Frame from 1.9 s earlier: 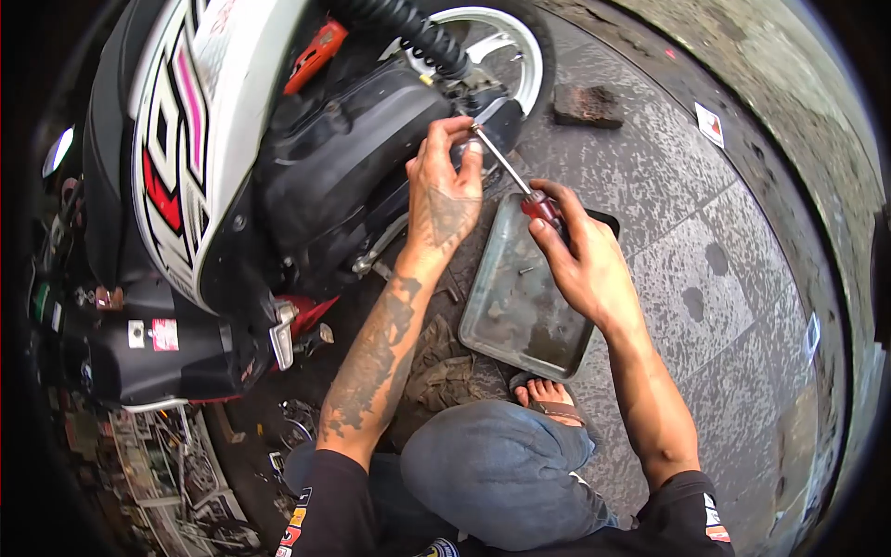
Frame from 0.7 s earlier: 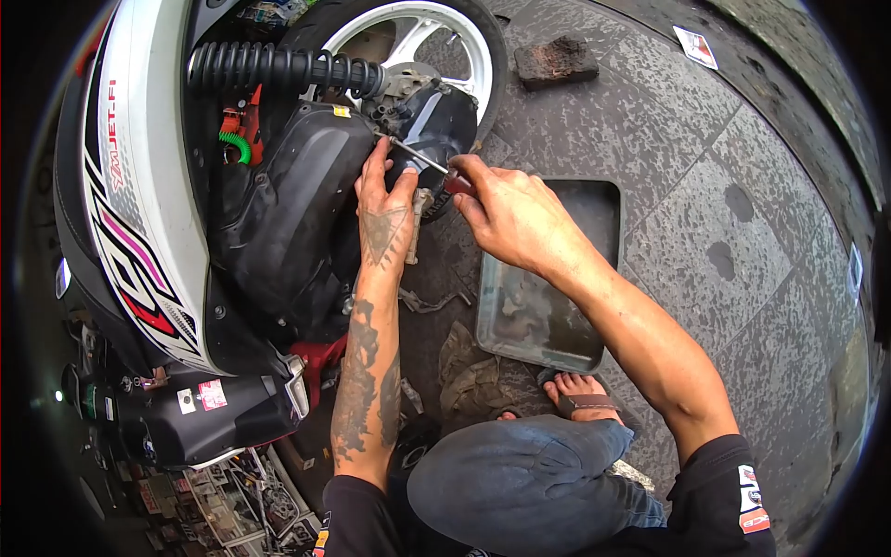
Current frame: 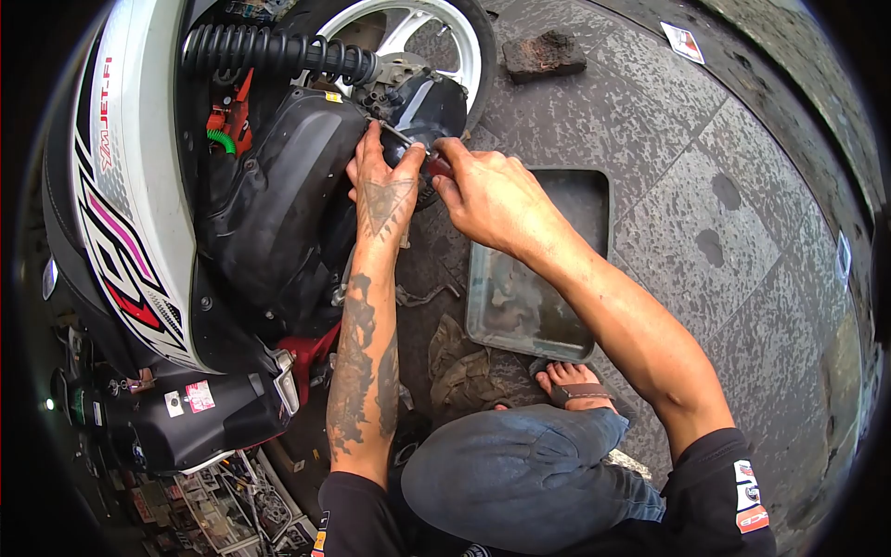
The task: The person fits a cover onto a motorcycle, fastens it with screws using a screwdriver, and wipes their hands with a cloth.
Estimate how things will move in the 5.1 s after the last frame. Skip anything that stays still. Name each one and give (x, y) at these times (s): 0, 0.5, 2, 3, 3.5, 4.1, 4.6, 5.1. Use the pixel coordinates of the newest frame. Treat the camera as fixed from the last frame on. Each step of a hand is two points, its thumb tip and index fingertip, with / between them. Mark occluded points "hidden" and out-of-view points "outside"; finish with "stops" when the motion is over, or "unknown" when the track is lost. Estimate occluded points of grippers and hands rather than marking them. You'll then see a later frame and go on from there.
red-handled screwdriver: (429, 157) (378, 278) (265, 340) (246, 332) (250, 339) (264, 329) (255, 349) (260, 346)
small metal screw: (374, 121) (302, 221) (237, 303) hidden hidden hidden hidden hidden
left hand: (422, 146)/(375, 124) (343, 252)/(305, 226) (254, 337)/(247, 309) (252, 332)/(255, 304) (233, 351)/(242, 342) (245, 318)/(259, 304) (236, 350)/(236, 341) (234, 364)/(235, 359)
right hand: (448, 181)/(453, 156) (405, 314)/(390, 263) (281, 366)/(290, 338) (259, 366)/(267, 330) (232, 352)/(244, 291) (266, 361)/(266, 323) (246, 371)/(292, 333) (284, 343)/(286, 313)

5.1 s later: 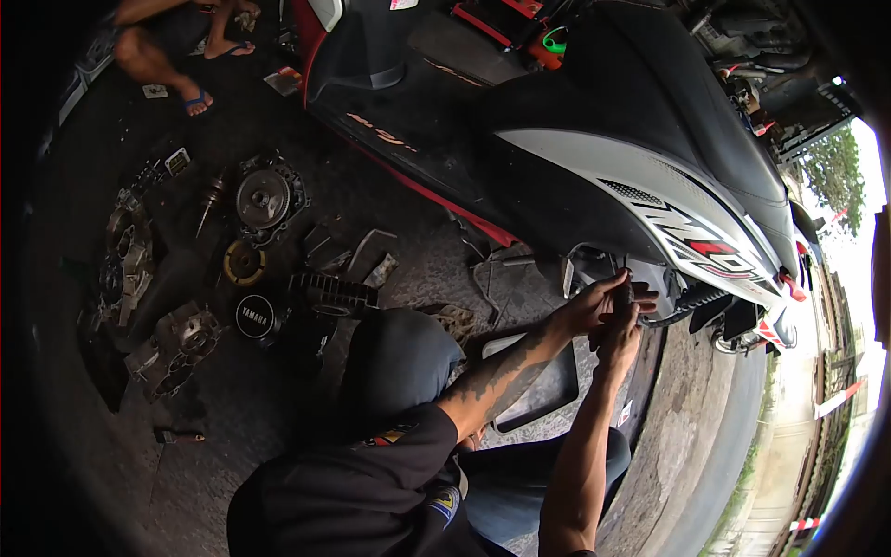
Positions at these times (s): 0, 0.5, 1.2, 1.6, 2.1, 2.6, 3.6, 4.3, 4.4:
right hand: (617, 305)/(622, 301) (629, 295)/(626, 299) (631, 291)/(642, 292) (632, 298)/(636, 302) (621, 296)/(634, 291) (630, 291)/(636, 288) (632, 299)/(648, 294) (629, 292)/(637, 294) (629, 294)/(634, 295)

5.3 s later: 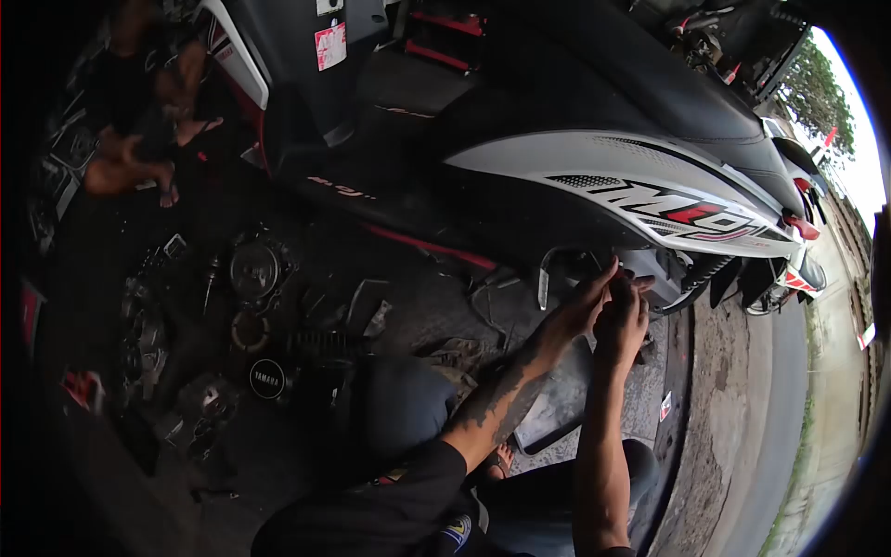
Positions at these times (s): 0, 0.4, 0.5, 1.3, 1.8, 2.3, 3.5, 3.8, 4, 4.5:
left hand: (615, 258)/(639, 277) (610, 254)/(628, 277) (605, 250)/(627, 275) (619, 248)/(638, 276) (613, 247)/(615, 269) (600, 247)/(622, 258) (621, 250)/(631, 263) (624, 249)/(633, 265) (613, 243)/(632, 268) (607, 246)/(629, 270)
right hand: (611, 293)/(626, 273) (608, 294)/(615, 273) (607, 288)/(615, 270) (621, 281)/(618, 274) (618, 284)/(624, 265) (598, 287)/(619, 260) (627, 283)/(626, 268) (626, 283)/(623, 268) (611, 284)/(620, 258) (619, 281)/(615, 268)

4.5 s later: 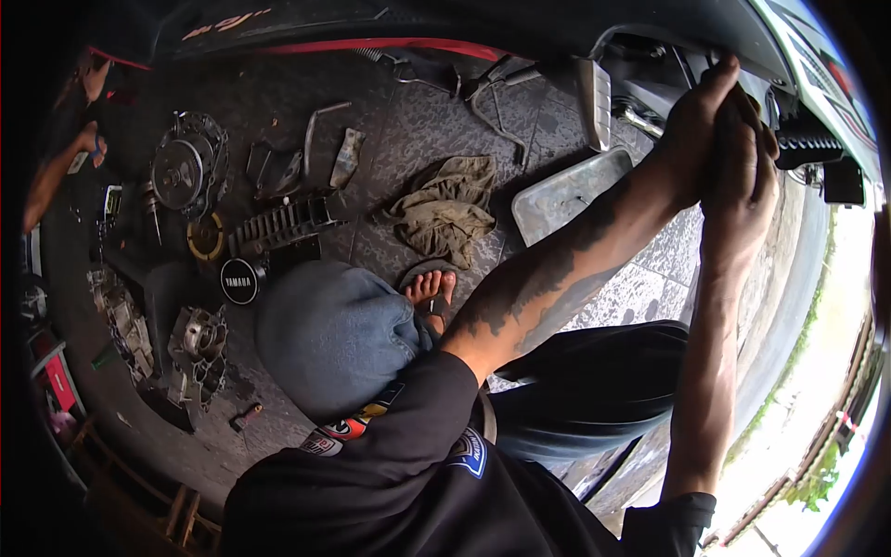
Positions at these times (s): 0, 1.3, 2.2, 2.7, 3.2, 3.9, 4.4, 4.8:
red-handled screwdriver: (738, 100) (614, 291) (660, 301) (692, 290) (684, 277) (605, 298) (604, 303) (627, 299)
small metal screw: hidden hidden (679, 237) (708, 217) hidden hidden hidden hidden
left hand: (719, 54)/(752, 111) (585, 206)/(586, 199) (675, 238)/(682, 243) (707, 221)/(703, 223) (660, 228)/(654, 234) (572, 241)/(576, 239) (570, 249)/(571, 246) (616, 227)/(612, 219)
right hand: (742, 129)/(728, 97) (609, 304)/(612, 297) (651, 318)/(665, 300) (686, 308)/(695, 286) (677, 292)/(684, 278) (600, 311)/(605, 303) (600, 317)/(604, 306) (621, 315)/(627, 301)

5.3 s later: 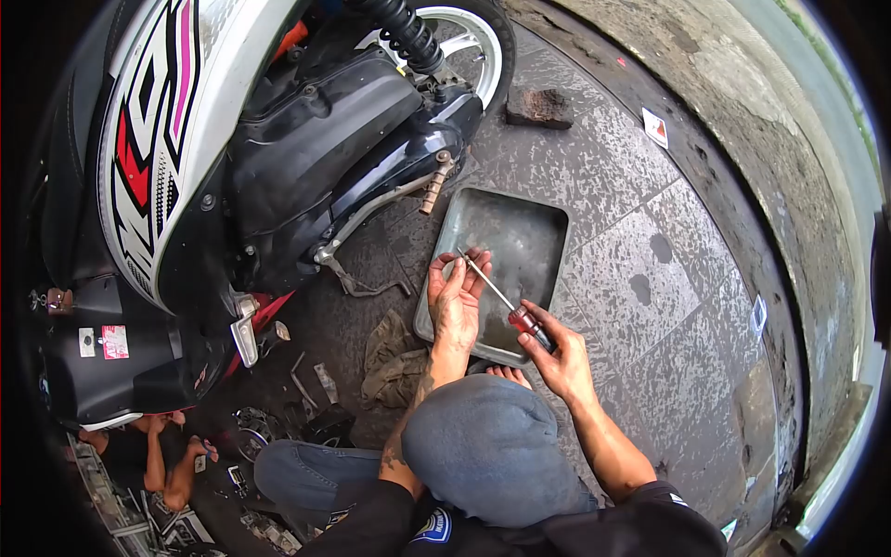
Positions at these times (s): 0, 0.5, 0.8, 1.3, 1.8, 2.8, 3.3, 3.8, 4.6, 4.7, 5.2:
red-handled screwdriver: (514, 311) (514, 313) (517, 297) (479, 134) (458, 57) (422, 97) (402, 79) (429, 96) (429, 98) (428, 99) (412, 92)
small metal screw: (459, 252) (457, 251) (451, 210) (411, 75) (397, 53) hidden hidden hidden hidden hidden hidden
left hand: (459, 261)/(455, 253) (463, 262)/(460, 255) (464, 236)/(458, 222) (415, 92)/(413, 77) (433, 55)/(406, 50) (411, 82)/(439, 78) (383, 76)/(417, 65) (417, 78)/(449, 68) (414, 81)/(445, 67) (414, 82)/(446, 67) (404, 71)/(431, 61)
right hand: (521, 338)/(528, 304) (526, 336)/(525, 312) (526, 327)/(529, 289) (493, 168)/(504, 129) (489, 74)/(481, 45) (430, 77)/(458, 65) (423, 70)/(447, 70) (464, 103)/(473, 97) (459, 106)/(469, 101) (457, 110)/(468, 102) (424, 136)/(417, 111)

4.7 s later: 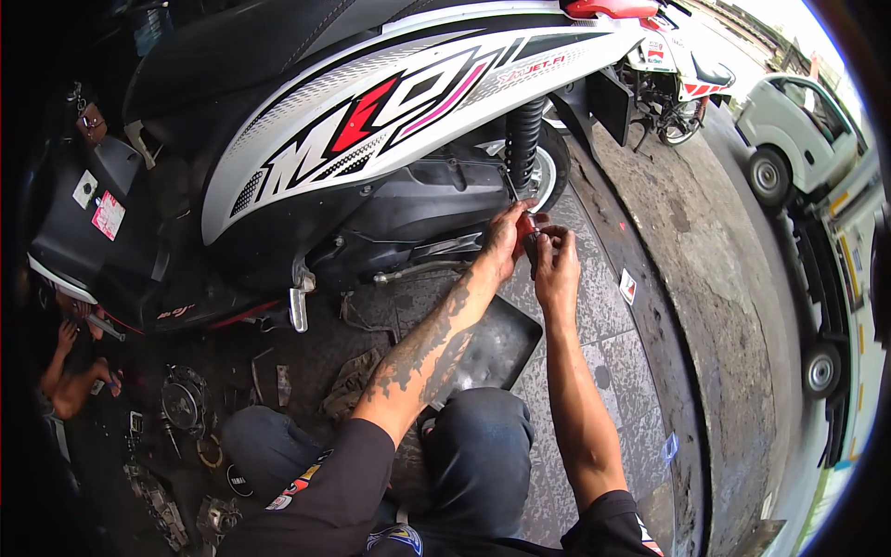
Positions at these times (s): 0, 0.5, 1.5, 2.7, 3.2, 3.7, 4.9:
left hand: (517, 201)/(538, 202) (514, 190)/(535, 195) (539, 217)/(549, 218) (527, 207)/(539, 214) (526, 204)/(538, 214) (537, 201)/(556, 214) (534, 199)/(544, 209)
right hand: (543, 238)/(548, 234) (525, 244)/(531, 230) (551, 247)/(562, 253) (547, 237)/(552, 230) (530, 239)/(546, 218) (556, 232)/(561, 228) (552, 233)/(550, 233)

